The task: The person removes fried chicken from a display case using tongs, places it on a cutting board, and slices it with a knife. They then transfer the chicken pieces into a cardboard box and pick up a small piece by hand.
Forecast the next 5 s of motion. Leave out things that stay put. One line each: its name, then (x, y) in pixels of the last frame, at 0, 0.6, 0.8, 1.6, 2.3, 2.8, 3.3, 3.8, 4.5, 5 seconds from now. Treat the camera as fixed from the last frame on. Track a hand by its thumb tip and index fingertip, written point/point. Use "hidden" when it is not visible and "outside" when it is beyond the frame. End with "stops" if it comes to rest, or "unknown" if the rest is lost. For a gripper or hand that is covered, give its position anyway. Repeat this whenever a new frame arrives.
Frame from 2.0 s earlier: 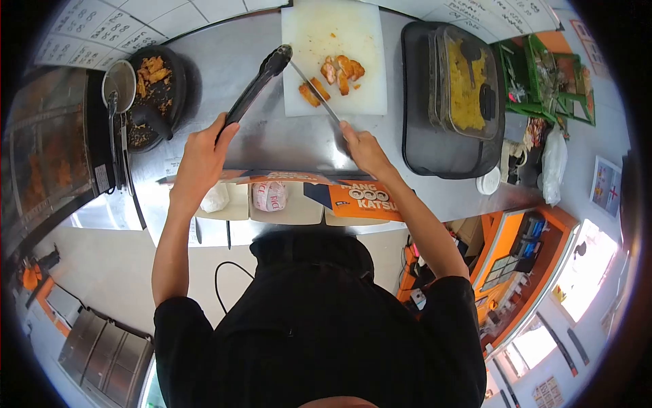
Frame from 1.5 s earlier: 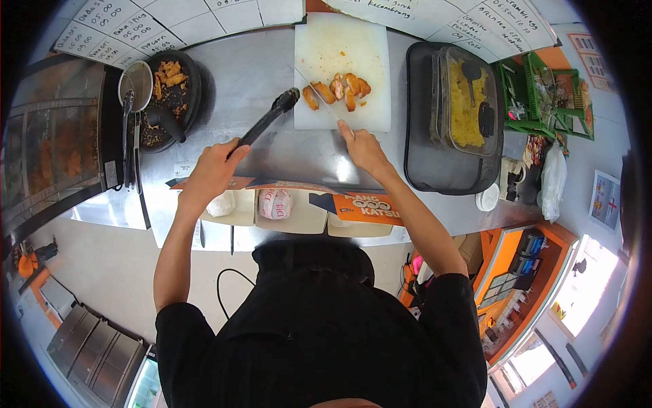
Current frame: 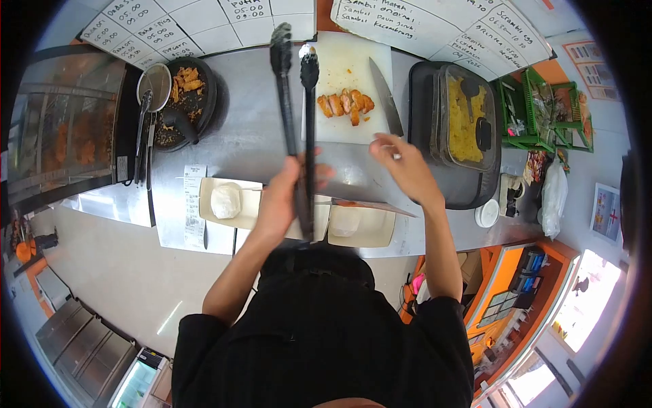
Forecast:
black tongs: (298, 128) (375, 139) (355, 146) (344, 138) (335, 140) (348, 131) (343, 131) (345, 129) (346, 136) (360, 124)
left hand: (285, 156)/(320, 152) (290, 243)/(301, 211) (247, 254)/(250, 229) (202, 257)/(204, 237) (211, 261)/(214, 249) (191, 253)/(193, 253) (198, 256)/(200, 256) (196, 254)/(198, 253) (200, 254)/(201, 251) (219, 254)/(218, 250)
right hand: (374, 153)/(380, 141) (385, 194)/(409, 163) (363, 187)/(390, 164) (354, 177)/(373, 158) (351, 177)/(381, 143) (374, 160)/(387, 140) (363, 171)/(381, 143) (367, 169)/(381, 135) (367, 176)/(386, 149) (395, 157)/(399, 132)

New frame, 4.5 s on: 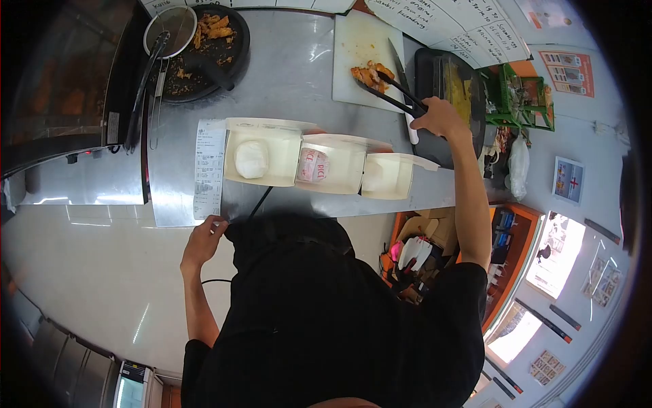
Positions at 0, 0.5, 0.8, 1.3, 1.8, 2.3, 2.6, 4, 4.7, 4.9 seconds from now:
black tongs: (395, 96) (402, 88) (414, 90) (482, 138) (459, 219) (438, 196) (439, 205) (438, 197) (433, 196) (428, 200)
bunch of fried chicken slices: (365, 75) (368, 74) (372, 73) (421, 95) (407, 197) (398, 179) (401, 181) (398, 178) stops
left hand: (225, 223)/(221, 221) (253, 219)/(246, 216) (290, 216)/(281, 215) (355, 210)/(344, 208) (368, 193)/(361, 208) (362, 191)/(359, 201) stops
right hand: (418, 128)/(425, 110) (431, 116)/(430, 98) (441, 120)/(440, 101) (502, 179)/(506, 155) (481, 243)/(482, 222) (466, 214)/(462, 194) (463, 226)/(465, 209) (453, 222)/(460, 209) (452, 220)/(458, 205) (445, 225)/(453, 215)

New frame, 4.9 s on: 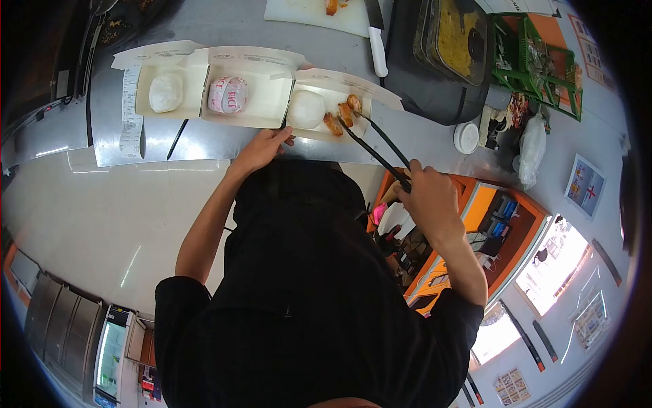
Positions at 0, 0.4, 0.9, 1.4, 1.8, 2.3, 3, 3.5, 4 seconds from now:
black tongs: (378, 148) (398, 146) (397, 161) (371, 146) (383, 138) (377, 125) (390, 141) (386, 134) (391, 151)
right hand: (400, 190)/(417, 177) (419, 184)/(428, 176) (422, 196)/(434, 184) (391, 185)/(410, 180) (412, 177)/(423, 164) (418, 155)/(415, 134) (427, 167)/(428, 151) (418, 153)/(417, 142) (425, 181)/(424, 175)

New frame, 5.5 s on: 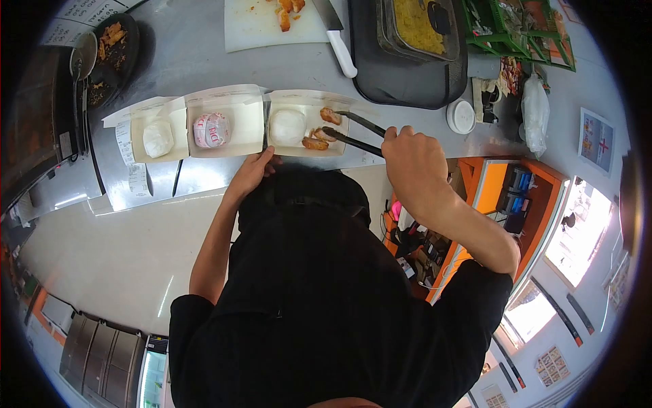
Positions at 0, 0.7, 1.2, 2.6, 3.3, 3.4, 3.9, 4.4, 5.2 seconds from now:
black tongs: (364, 135) (364, 143) (364, 139) (373, 138) (368, 148) (369, 151) (373, 145) (365, 133) (365, 139)
right hand: (406, 158)/(405, 151) (410, 159)/(407, 159) (408, 164)/(406, 160) (416, 158)/(414, 143) (409, 163)/(406, 160) (408, 163)/(406, 158) (415, 158)/(411, 145) (407, 146)/(403, 141) (407, 147)/(401, 136)

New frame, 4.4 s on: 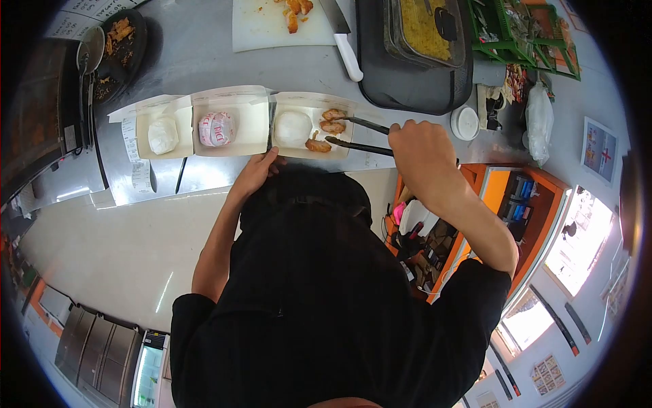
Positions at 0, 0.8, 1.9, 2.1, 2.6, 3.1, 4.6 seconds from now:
black tongs: (369, 138) (369, 144) (365, 148) (362, 125) (364, 129) (394, 150) (401, 124)
fried chicken slice: (292, 20) (292, 20) (292, 20) (292, 20) (292, 20) (292, 20) (343, 87)
left hand: (275, 146)/(284, 163) (276, 146)/(284, 163) (276, 146)/(283, 163) (276, 146)/(283, 163) (276, 145)/(283, 162) (266, 155)/(275, 165) (213, 201)/(219, 199)
right hand: (410, 152)/(406, 146) (410, 153)/(404, 141) (412, 161)/(408, 152) (410, 152)/(407, 141) (412, 154)/(410, 150) (448, 178)/(445, 137) (441, 208)/(436, 181)

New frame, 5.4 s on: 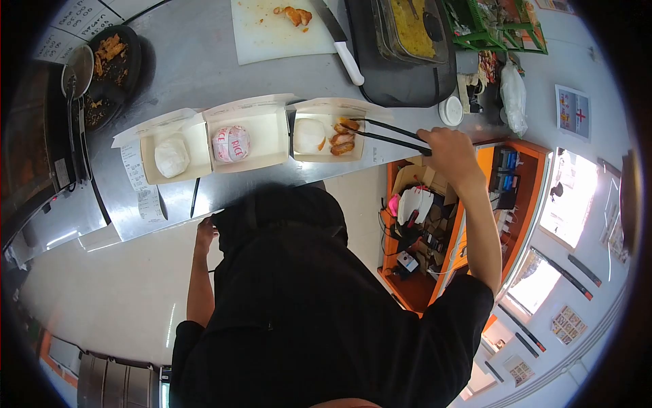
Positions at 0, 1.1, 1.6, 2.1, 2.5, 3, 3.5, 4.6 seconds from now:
black tongs: (390, 136) (372, 155) (374, 159) (389, 141) (403, 160) (343, 29) (318, 22) (374, 23)
left hand: (211, 220)/(215, 216) (214, 224)/(217, 216) (217, 218)/(220, 214) (219, 218)/(220, 213) (219, 223)/(220, 217) (222, 220)/(224, 213) stops
right hand: (427, 158)/(424, 134) (424, 173)/(408, 148) (424, 178)/(411, 156) (432, 161)/(427, 145) (446, 189)/(445, 166) (383, 60)/(392, 38) (345, 49)/(361, 33) (420, 70)/(424, 36)

